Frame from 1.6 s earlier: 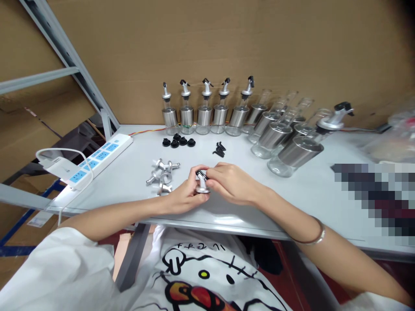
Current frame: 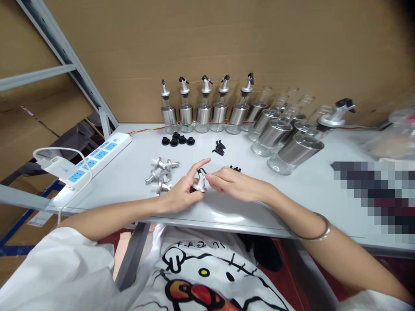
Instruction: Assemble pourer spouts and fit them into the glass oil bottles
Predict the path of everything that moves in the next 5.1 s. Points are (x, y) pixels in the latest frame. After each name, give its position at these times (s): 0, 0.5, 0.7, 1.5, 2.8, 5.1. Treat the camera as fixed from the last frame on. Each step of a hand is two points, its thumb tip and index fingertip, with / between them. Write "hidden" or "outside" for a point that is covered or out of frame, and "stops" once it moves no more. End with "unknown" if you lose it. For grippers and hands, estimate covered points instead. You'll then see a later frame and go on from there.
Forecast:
silver pourer spout with black lever and stopper: (200, 181) (201, 180) (201, 180) (202, 181) (205, 179) (232, 162)
left hand: (203, 195)/(208, 161) (204, 195)/(210, 169) (206, 193)/(209, 170) (208, 192)/(207, 174) (205, 171)/(206, 168) (257, 140)/(264, 127)
right hand: (204, 176)/(221, 191) (205, 178)/(222, 191) (202, 187)/(219, 190) (207, 192)/(213, 188) (215, 185)/(220, 189) (222, 161)/(220, 164)

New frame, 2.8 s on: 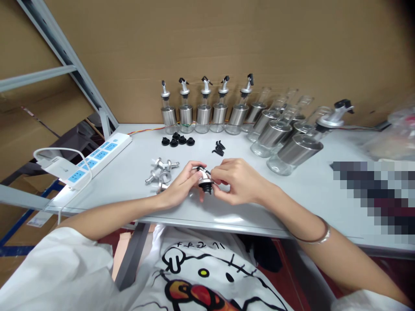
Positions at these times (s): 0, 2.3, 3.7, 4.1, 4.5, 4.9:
silver pourer spout with black lever and stopper: (205, 180) (231, 162) (248, 131) (231, 172) (251, 166) (265, 133)
glass oil bottle with steel sleeve: (272, 136) (272, 136) (252, 135) (214, 173) (216, 182) (220, 185)
left hand: (205, 171)/(206, 169) (256, 141)/(262, 128) (226, 190)/(209, 157) (229, 197)/(228, 164) (224, 210)/(226, 196) (224, 218)/(228, 202)
right hand: (214, 186)/(220, 189) (222, 161)/(220, 164) (249, 130)/(246, 120) (235, 172)/(225, 172) (260, 162)/(245, 165) (279, 122)/(262, 131)

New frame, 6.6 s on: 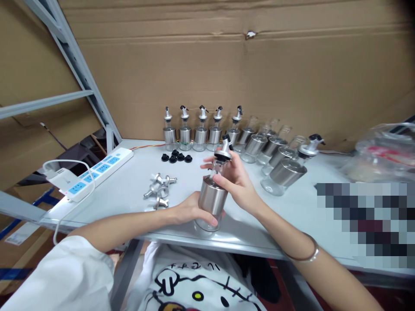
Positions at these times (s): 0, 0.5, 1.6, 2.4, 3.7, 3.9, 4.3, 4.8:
glass oil bottle with steel sleeve: (245, 136) (245, 136) (245, 136) (245, 136) (245, 136) (245, 136) (245, 137) (263, 156)
left hand: (219, 226)/(221, 212) (220, 226)/(221, 212) (221, 222)/(223, 211) (221, 222)/(224, 212) (223, 208)/(220, 193) (222, 204)/(219, 193) (223, 207)/(219, 194) (224, 208)/(219, 195)
right hand: (213, 175)/(218, 153) (212, 174)/(220, 148) (217, 168)/(217, 152) (216, 168)/(213, 154) (239, 138)/(237, 135) (250, 123)/(253, 117) (249, 126)/(253, 120) (264, 127)/(261, 125)

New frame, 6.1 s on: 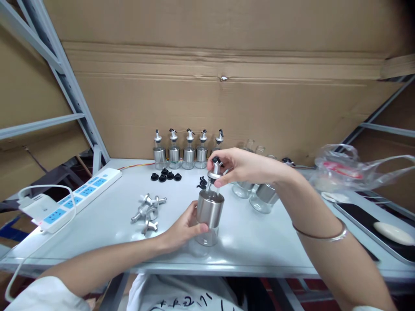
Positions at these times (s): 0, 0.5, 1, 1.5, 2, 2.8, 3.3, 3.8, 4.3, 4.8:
silver pourer spout with black lever and stopper: (215, 170) (229, 141) (236, 125) (233, 134) (234, 136) (236, 140) stops
glass oil bottle with steel sleeve: (209, 210) (222, 171) (230, 147) (228, 156) (228, 161) stops
left hand: (209, 225)/(210, 205) (206, 210)/(209, 206) (211, 219)/(211, 212) (212, 219)/(211, 213) (213, 220)/(211, 213) (213, 223)/(212, 214) (210, 243)/(209, 246) (182, 247)/(175, 248) (185, 208)/(186, 212) (168, 201)/(166, 201)

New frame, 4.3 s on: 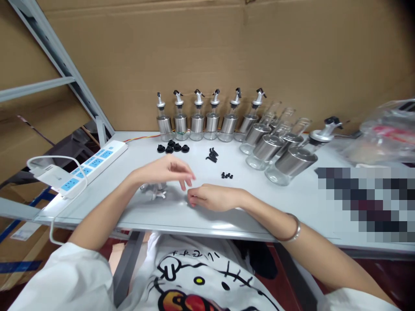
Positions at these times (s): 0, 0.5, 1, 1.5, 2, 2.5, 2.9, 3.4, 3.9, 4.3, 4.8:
silver pourer spout body: (169, 171) (171, 170) (193, 178) (202, 185) (204, 180) stops
left hand: (192, 178)/(193, 182) (174, 172)/(173, 172) (201, 171)/(196, 173) (203, 167)/(200, 175) (209, 181)/(208, 193) (215, 191)/(208, 194) (212, 185)/(209, 198) (214, 189)/(205, 200) stops
right hand: (191, 200)/(191, 208) (193, 200)/(195, 209) (208, 177)/(209, 182) (204, 174)/(206, 179) (206, 164)/(206, 170) (201, 174)/(210, 179) (206, 169)/(211, 178) (225, 169)/(225, 173) (218, 169)/(216, 173) (211, 172)/(213, 172) (212, 181)/(213, 174)

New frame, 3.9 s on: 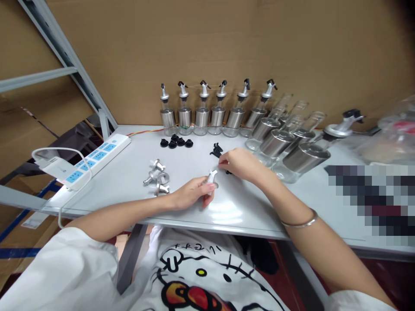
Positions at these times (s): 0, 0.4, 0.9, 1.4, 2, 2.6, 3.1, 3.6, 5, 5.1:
silver pourer spout body: (211, 178) (211, 178) (210, 177) (211, 180) (211, 180) (210, 180) (210, 179) (209, 179) (216, 170) (218, 165)
left hand: (219, 184)/(208, 194) (217, 184)/(209, 194) (218, 184)/(209, 194) (217, 188)/(209, 198) (214, 187)/(219, 196) (212, 186)/(223, 195) (213, 187)/(217, 202) (212, 187)/(208, 202) (183, 141)/(177, 152) (167, 132)/(164, 139)
right hand: (222, 165)/(221, 168) (216, 167)/(218, 167) (217, 176)/(219, 170) (215, 177)/(221, 176) (219, 179)/(204, 177) (219, 174)/(206, 177) (218, 174)/(207, 176) (215, 171)/(206, 174) (210, 162)/(223, 175) (215, 154)/(225, 169)

